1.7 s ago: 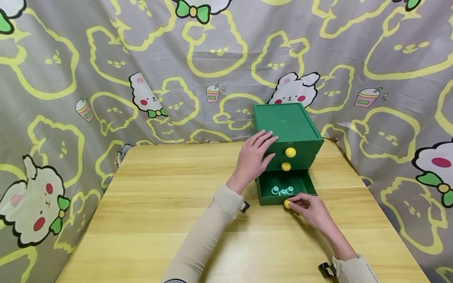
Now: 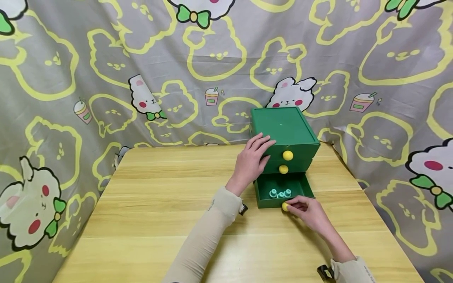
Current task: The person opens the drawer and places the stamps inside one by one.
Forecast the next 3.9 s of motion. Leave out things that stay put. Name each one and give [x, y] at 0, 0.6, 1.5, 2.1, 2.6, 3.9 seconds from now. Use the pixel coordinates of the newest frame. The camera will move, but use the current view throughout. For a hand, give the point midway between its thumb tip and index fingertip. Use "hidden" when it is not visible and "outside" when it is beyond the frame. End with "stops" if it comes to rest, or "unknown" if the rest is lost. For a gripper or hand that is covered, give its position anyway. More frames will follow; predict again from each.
green drawer with yellow knob: [285, 193] [285, 195] [284, 192] [282, 188] [280, 184] [278, 180]
right hand: [288, 208] [288, 208] [287, 204] [284, 196] [282, 190] [280, 182]

